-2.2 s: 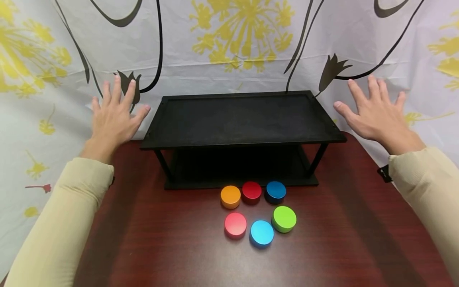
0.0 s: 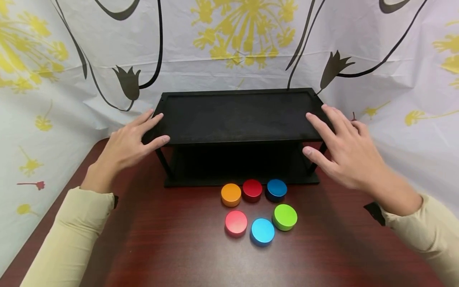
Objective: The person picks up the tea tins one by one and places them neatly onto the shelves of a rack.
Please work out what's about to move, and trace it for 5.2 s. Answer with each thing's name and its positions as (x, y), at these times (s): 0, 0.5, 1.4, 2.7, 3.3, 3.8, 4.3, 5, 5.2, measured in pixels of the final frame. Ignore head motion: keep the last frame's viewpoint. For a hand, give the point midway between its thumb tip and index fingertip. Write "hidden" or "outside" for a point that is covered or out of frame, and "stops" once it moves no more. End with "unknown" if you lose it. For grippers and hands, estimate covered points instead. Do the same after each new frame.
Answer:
lime green round tea tin: (285, 218) (285, 218) (285, 218) (285, 218) (285, 218) (284, 217) (284, 216) (286, 208) (287, 205)
right hand: (311, 132) (300, 147) (289, 172) (279, 203) (279, 211) (282, 219) (283, 217) (283, 208) (285, 205)

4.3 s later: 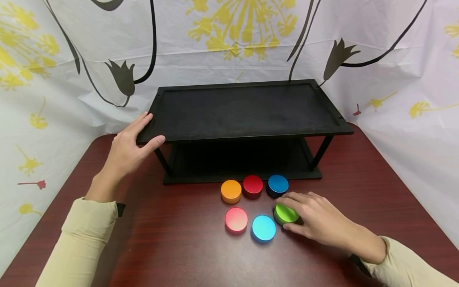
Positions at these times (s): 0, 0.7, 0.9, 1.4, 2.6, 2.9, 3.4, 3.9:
lime green round tea tin: (286, 214) (288, 205) (289, 202) (290, 194) (306, 161) (314, 147) (324, 131) (333, 114)
right hand: (284, 215) (285, 206) (286, 203) (287, 195) (304, 163) (312, 149) (322, 131) (331, 114)

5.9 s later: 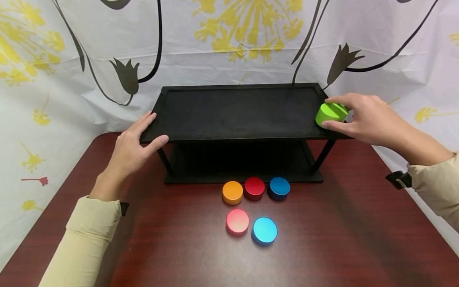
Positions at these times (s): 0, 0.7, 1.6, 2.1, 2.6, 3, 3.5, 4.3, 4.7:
right hand: (328, 114) (329, 106) (323, 119) (313, 137) (303, 152) (296, 165) (285, 177) (270, 199) (267, 206)

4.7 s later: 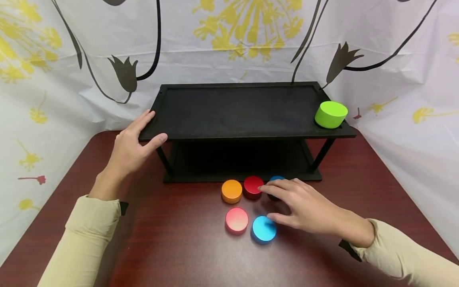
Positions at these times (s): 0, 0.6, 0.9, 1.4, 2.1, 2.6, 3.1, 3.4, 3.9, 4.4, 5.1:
metallic blue round tea tin: (264, 230) (264, 230) (264, 230) (264, 230) (264, 232) (266, 230) (269, 223) (272, 217) (277, 204) (285, 186) (290, 169)
right hand: (267, 205) (262, 222) (261, 226) (261, 234) (262, 236) (264, 234) (266, 225) (268, 219) (274, 207) (282, 187) (286, 169)

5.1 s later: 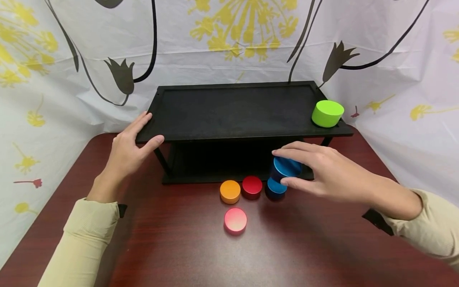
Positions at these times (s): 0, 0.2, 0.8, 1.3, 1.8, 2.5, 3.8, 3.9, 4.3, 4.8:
metallic blue round tea tin: (286, 168) (288, 165) (291, 149) (293, 136) (294, 128) (293, 119) (294, 116) stops
right hand: (283, 168) (284, 164) (286, 149) (290, 136) (290, 127) (288, 117) (290, 112) stops

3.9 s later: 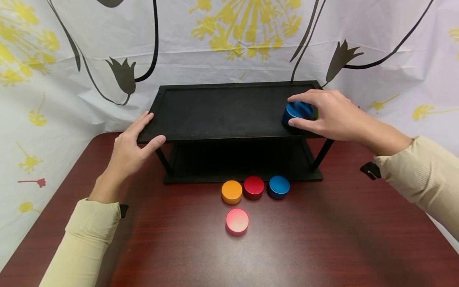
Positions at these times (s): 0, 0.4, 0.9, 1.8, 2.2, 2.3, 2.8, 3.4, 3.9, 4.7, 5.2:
right hand: (293, 112) (293, 113) (293, 113) (297, 111) (294, 122) (293, 126) (287, 144) (277, 164) (272, 172) (273, 179) (274, 180)

